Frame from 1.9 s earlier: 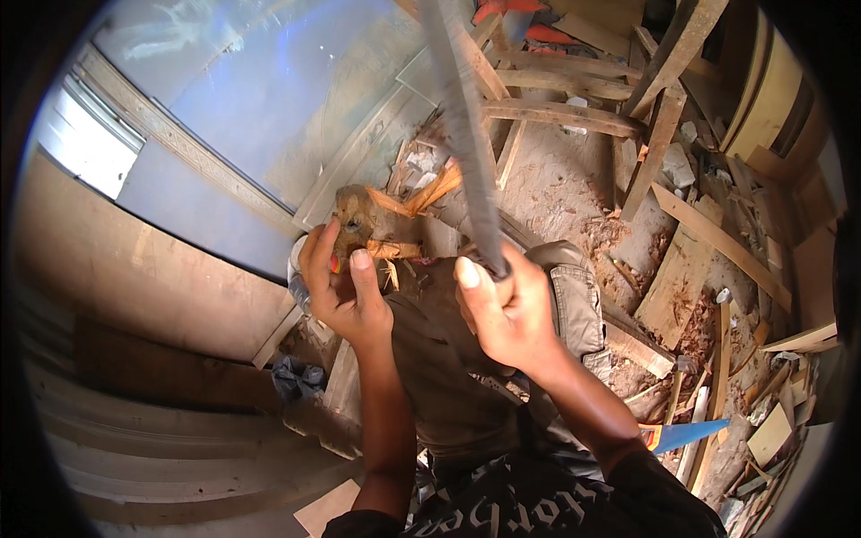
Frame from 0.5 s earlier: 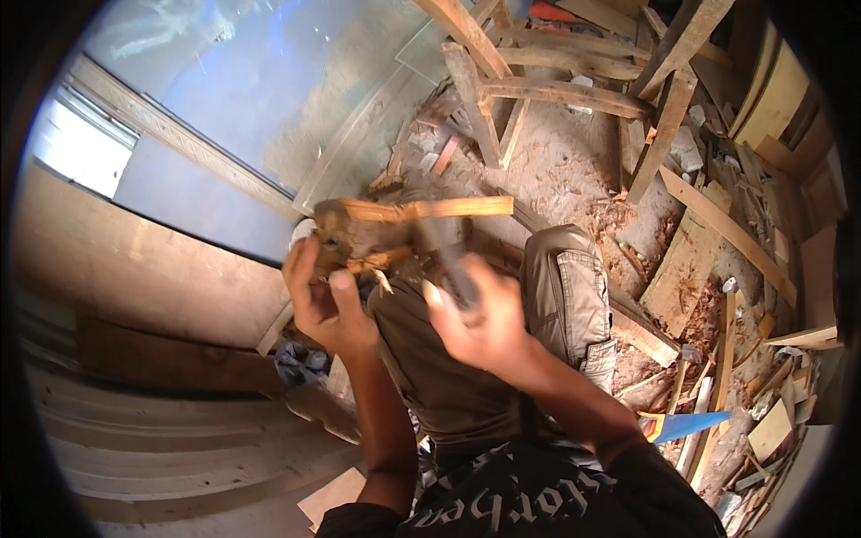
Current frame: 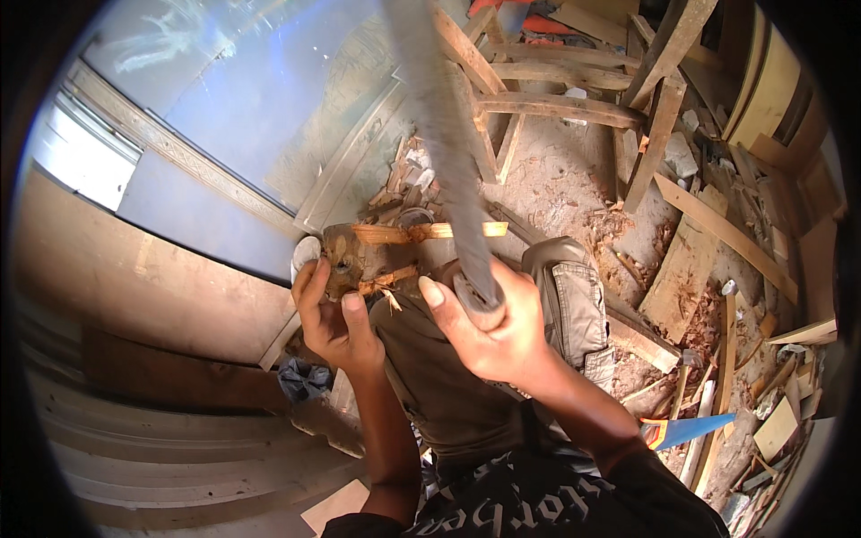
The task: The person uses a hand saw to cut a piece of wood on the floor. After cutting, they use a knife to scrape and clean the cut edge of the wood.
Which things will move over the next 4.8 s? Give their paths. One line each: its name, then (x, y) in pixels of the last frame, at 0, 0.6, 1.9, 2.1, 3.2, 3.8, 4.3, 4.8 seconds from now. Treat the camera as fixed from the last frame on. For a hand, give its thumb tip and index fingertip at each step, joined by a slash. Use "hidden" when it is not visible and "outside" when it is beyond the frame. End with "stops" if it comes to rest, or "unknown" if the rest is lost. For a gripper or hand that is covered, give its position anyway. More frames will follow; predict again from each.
long-bladed machete: (451, 161) (463, 183) (508, 184) (524, 174) (426, 145) (579, 108) (416, 140) (450, 132)
tapered piece of wood: (383, 256) (400, 248) (353, 257) (348, 244) (407, 202) (414, 185) (411, 190) (437, 184)
left hand: (351, 295)/(319, 265) (352, 284)/(322, 253) (280, 297)/(263, 271) (287, 283)/(263, 262) (418, 235)/(392, 208) (428, 219)/(353, 183) (426, 221)/(369, 171) (452, 221)/(396, 167)
right hand: (427, 295)/(440, 294) (459, 290)/(470, 299) (508, 239)/(527, 245) (519, 225)/(534, 239) (455, 269)/(462, 257) (493, 298)/(487, 243) (466, 247)/(458, 274) (476, 258)/(473, 251)

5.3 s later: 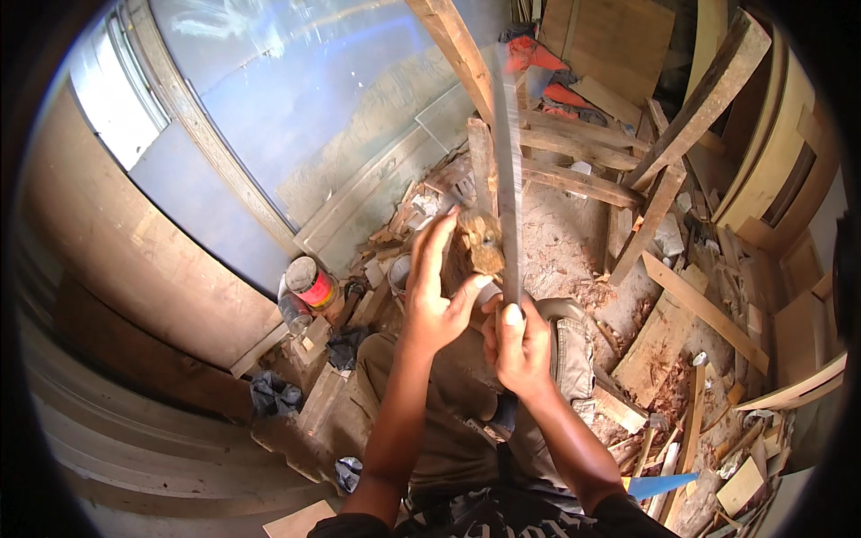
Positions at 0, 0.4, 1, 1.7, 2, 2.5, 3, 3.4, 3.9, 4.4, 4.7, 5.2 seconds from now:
long-bladed machete: (509, 195) (556, 196) (456, 188) (520, 197) (474, 194) (472, 203) (504, 171) (458, 213) (467, 206) (489, 161) (619, 176) (470, 225)
tapered piece of wood: (483, 245) (462, 229) (446, 225) (452, 258) (457, 250) (466, 258) (464, 252) (459, 262) (468, 255) (468, 232) (461, 230) (472, 272)
left hand: (484, 274)/(452, 216) (468, 261)/(430, 210) (453, 252)/(416, 201) (456, 281)/(415, 223) (469, 280)/(428, 222) (480, 290)/(441, 230) (476, 280)/(434, 224) (473, 286)/(436, 230) (481, 287)/(442, 234) (486, 260)/(440, 209) (479, 259)/(434, 210) (480, 303)/(442, 241)
right hand: (500, 311)/(492, 306) (515, 309)/(503, 309) (474, 285)/(483, 305) (532, 312)/(496, 344) (509, 315)/(494, 333) (500, 307)/(498, 337) (534, 306)/(511, 336) (491, 312)/(493, 344) (509, 313)/(500, 343) (524, 291)/(508, 322) (591, 328)/(528, 334) (483, 331)/(495, 354)

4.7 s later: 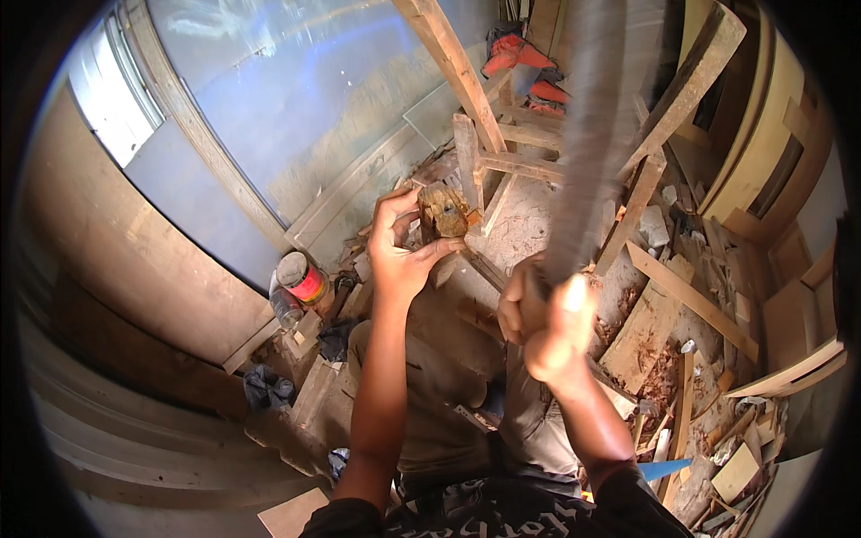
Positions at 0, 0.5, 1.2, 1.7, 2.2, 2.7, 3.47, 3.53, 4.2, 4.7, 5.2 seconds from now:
long-bladed machete: (585, 155) (454, 210) (466, 235) (445, 236) (667, 269) (439, 264) (438, 276) (443, 236) (435, 241) (426, 247) (633, 215)
tapered piece of wood: (445, 214) (456, 253) (462, 278) (451, 268) (453, 249) (443, 300) (425, 264) (422, 257) (425, 262) (427, 271) (429, 252)
left hand: (463, 242)/(420, 196) (465, 283)/(428, 224) (472, 302)/(441, 247) (462, 297)/(429, 242) (461, 280)/(424, 225) (451, 330)/(415, 267) (428, 293)/(387, 244) (434, 285)/(392, 236) (428, 286)/(396, 237) (433, 292)/(398, 242) (428, 284)/(391, 231)
right hand: (564, 288)/(508, 305) (468, 310)/(481, 333) (478, 362)/(495, 355) (467, 339)/(485, 348) (489, 335)/(501, 342) (451, 376)/(465, 380) (449, 339)/(463, 336) (457, 339)/(473, 339) (453, 329)/(463, 330) (460, 329)/(465, 327) (505, 290)/(507, 312)

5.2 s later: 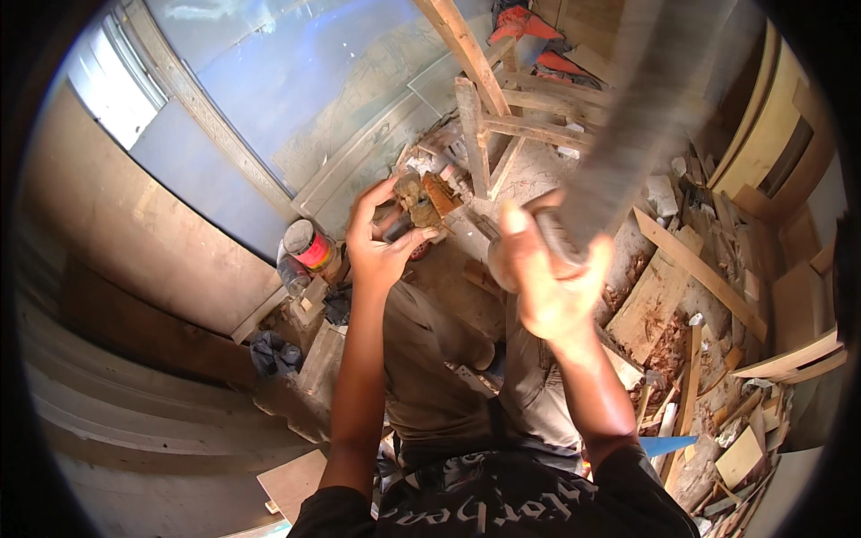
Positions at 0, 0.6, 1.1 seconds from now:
long-bladed machete: (626, 148) (432, 207) (452, 153)
tapered piece of wood: (429, 200) (432, 234) (409, 206)
left hand: (429, 232)/(392, 180) (443, 260)/(404, 205) (417, 233)/(375, 186)
right hand: (497, 223)/(500, 247) (450, 308)/(464, 317) (435, 247)/(439, 253)

